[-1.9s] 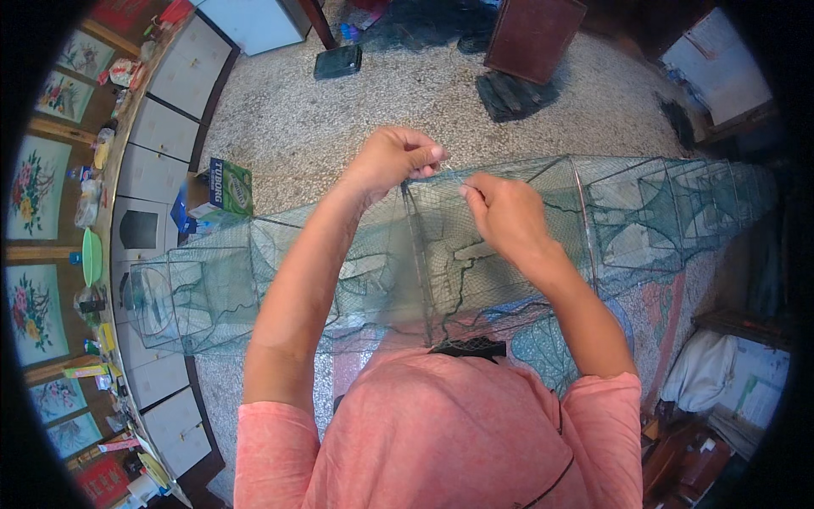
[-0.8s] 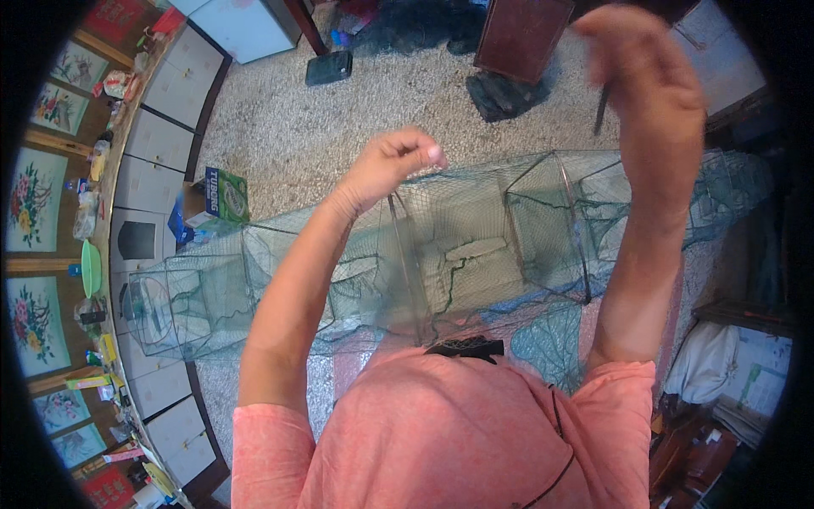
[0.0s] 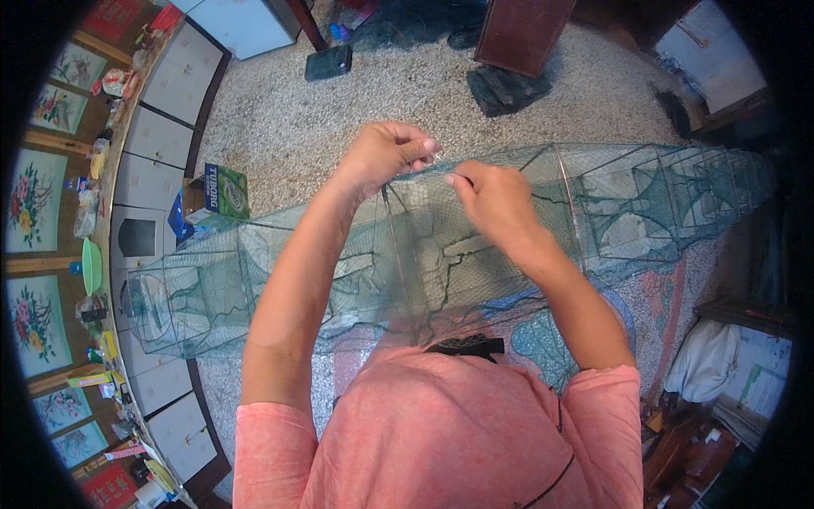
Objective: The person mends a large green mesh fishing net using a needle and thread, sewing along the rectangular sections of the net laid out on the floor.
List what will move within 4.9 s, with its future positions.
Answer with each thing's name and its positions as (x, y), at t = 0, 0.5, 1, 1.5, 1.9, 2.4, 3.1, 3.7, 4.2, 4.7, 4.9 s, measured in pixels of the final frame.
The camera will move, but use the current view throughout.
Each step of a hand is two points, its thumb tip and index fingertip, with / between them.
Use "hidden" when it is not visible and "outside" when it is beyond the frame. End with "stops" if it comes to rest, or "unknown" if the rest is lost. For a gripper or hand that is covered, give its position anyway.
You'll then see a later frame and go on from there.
netting needle with dark thread: (455, 174) (443, 151) (600, 67) (522, 174) (500, 177) (516, 172) (480, 166) (464, 174) (441, 152) (468, 137) (596, 46)
long green mesh fishing net: (435, 249) (441, 250) (439, 243) (453, 244) (458, 246) (457, 244) (449, 247) (449, 247) (451, 250) (452, 250) (455, 244)
left hand: (432, 141)/(432, 149) (420, 117)/(427, 127) (450, 150)/(450, 157) (446, 130)/(442, 139) (484, 162)/(455, 163) (459, 155)/(457, 144) (464, 151)/(459, 157) (460, 148)/(460, 146) (434, 131)/(432, 116) (432, 121)/(442, 117) (463, 148)/(470, 146)
right hand: (453, 179)/(463, 185) (441, 154)/(444, 154) (639, 18)/(605, 5) (534, 177)/(518, 164) (519, 183)/(511, 172) (512, 177)/(512, 168) (501, 179)/(498, 168) (467, 179)/(473, 168) (442, 165)/(445, 151) (474, 107)/(475, 109) (609, 16)/(596, 20)

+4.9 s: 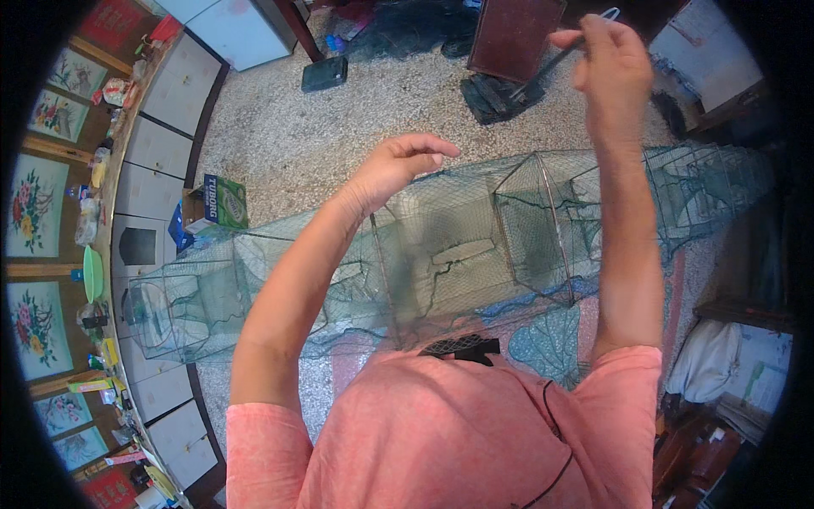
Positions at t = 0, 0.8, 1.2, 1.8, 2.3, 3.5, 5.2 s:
netting needle with dark thread: (568, 51) (471, 188) (454, 179) (433, 138) (497, 191) (462, 132) (487, 189)
left hand: (444, 159)/(451, 156) (433, 137)/(436, 145) (444, 155)/(444, 160) (443, 160)/(457, 149) (451, 135)/(450, 145) (447, 132)/(450, 137) (451, 126)/(456, 135)
right hand: (580, 19)/(568, 24) (472, 193)/(481, 198) (457, 186)/(468, 188) (432, 111)/(423, 103) (492, 190)/(497, 193) (467, 111)/(471, 105) (490, 196)/(499, 198)

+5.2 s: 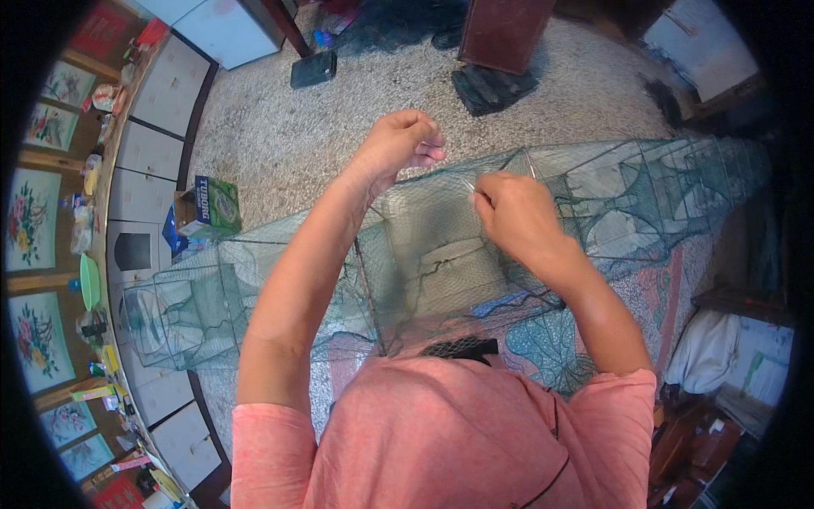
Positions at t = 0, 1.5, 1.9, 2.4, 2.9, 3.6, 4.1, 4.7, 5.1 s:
netting needle with dark thread: (473, 190) (508, 176) (479, 180) (457, 141) (705, 76) (489, 184) (479, 162) (663, 70) (534, 173)
left hand: (435, 124)/(440, 133) (451, 118)/(452, 132) (442, 120)/(445, 133) (448, 114)/(453, 127) (483, 174)/(486, 172) (455, 117)/(459, 127) (468, 124)/(466, 138) (486, 149)/(490, 146) (481, 114)/(481, 125)
right hand: (476, 197)/(486, 199) (510, 170)/(511, 166) (481, 187)/(492, 192) (463, 156)/(472, 157) unknown

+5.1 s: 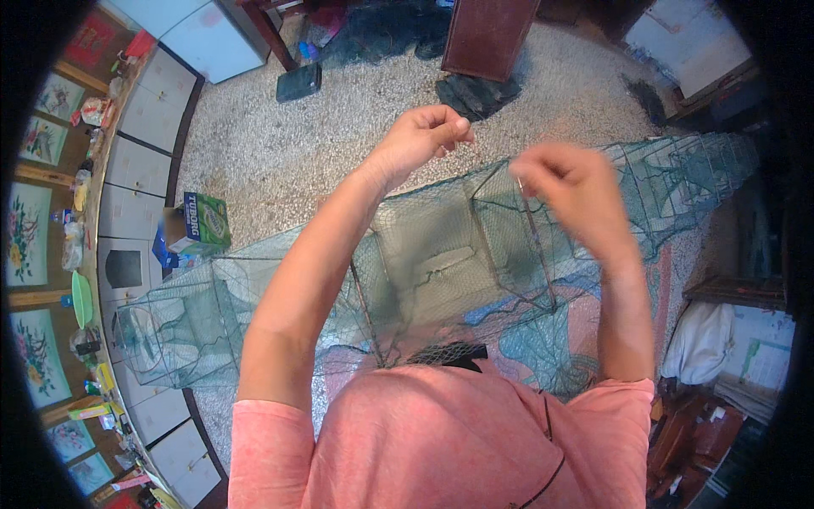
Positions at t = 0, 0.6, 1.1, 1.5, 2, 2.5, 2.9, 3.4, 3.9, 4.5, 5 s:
netting needle with dark thread: (521, 182) (475, 176) (460, 150) (500, 83) (502, 174) (484, 178) (470, 146) (599, 36) (503, 194) (488, 162) (480, 118)
long green mesh fishing net: (430, 265) (432, 260) (448, 252) (448, 265) (445, 259) (440, 258) (446, 260) stops
left hand: (468, 125)/(468, 136) (465, 155)/(466, 164) (445, 125)/(448, 134) (470, 156)/(479, 152) (469, 131)/(471, 141) (471, 149)/(474, 158) (463, 120)/(468, 132) (490, 167)/(491, 169) (478, 127)/(478, 137) (479, 139)/(481, 149) (482, 145)/(486, 146)
right hand: (522, 168)/(525, 171) (475, 186)/(487, 191) (460, 159)/(470, 146) (515, 55)/(511, 59) (505, 188)/(517, 196) (484, 186)/(495, 189) (474, 154)/(482, 154) (596, 19)/(585, 21) (503, 195)/(516, 199) (488, 169)/(500, 171) (489, 82)/(487, 83)

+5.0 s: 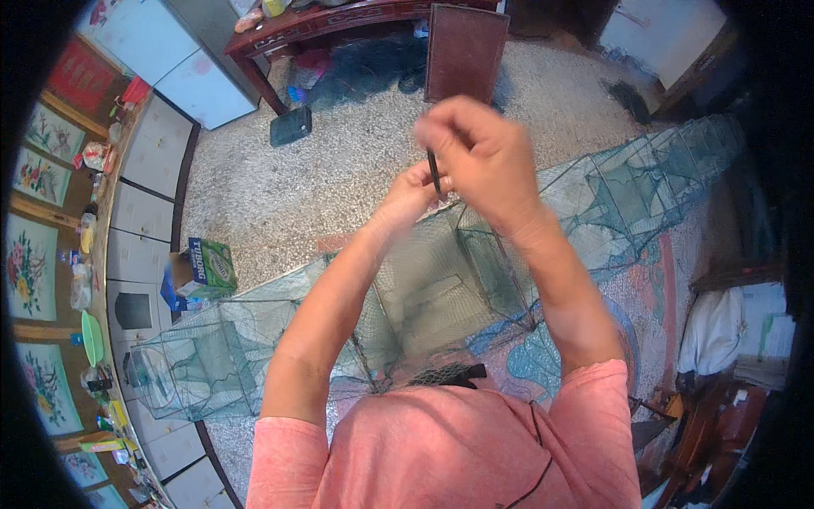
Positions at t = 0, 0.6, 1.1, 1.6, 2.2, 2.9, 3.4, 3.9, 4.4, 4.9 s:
netting needle with dark thread: (432, 163) (476, 201) (465, 197) (461, 182) (586, 186) (504, 190) (449, 196) (500, 31) (591, 225) (512, 264)
long green mesh fishing net: (432, 290) (431, 289) (431, 290) (436, 288) (436, 285) (436, 287) (433, 292) (434, 289) (436, 297) (456, 276)
left hand: (452, 180)/(458, 181) (456, 167)/(459, 176) (461, 182)/(463, 189) (447, 160)/(451, 168) (464, 184)/(464, 188) (448, 182)/(449, 185) (452, 199)/(452, 195) (469, 188)/(475, 173) (468, 210)/(465, 210) (490, 261)/(476, 243)
right hand: (435, 128)/(436, 128) (482, 206)/(494, 212) (467, 204)/(477, 208) (459, 161)/(467, 163) (580, 177)/(575, 180) (509, 192)/(506, 190) (457, 197)/(467, 191) outside (595, 178)/(588, 183) (518, 258)/(512, 253)

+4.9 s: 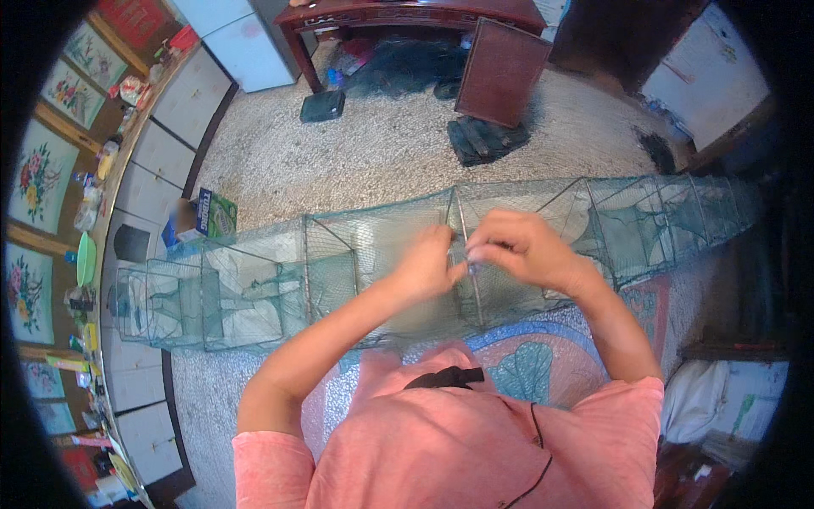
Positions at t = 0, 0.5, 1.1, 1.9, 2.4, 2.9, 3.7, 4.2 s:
netting needle with dark thread: (473, 260) (460, 287) (451, 243) (438, 189) (497, 168) (599, 137) (480, 183) (439, 198)
long green mesh fishing net: (426, 267) (440, 267) stops
left hand: (462, 261)/(452, 241) (432, 212)/(436, 207) (454, 210)/(461, 194) (461, 219)/(461, 199) (456, 217)/(448, 190) (461, 211)/(455, 182) (461, 214)/(440, 198) (456, 218)/(436, 205)
right hand: (480, 255)/(476, 250) (465, 296)/(470, 283) (473, 237)/(473, 231) (445, 190)/(443, 190) (480, 105)/(473, 110) (635, 98)/(614, 84) (482, 184)/(480, 181) (432, 194)/(443, 187)

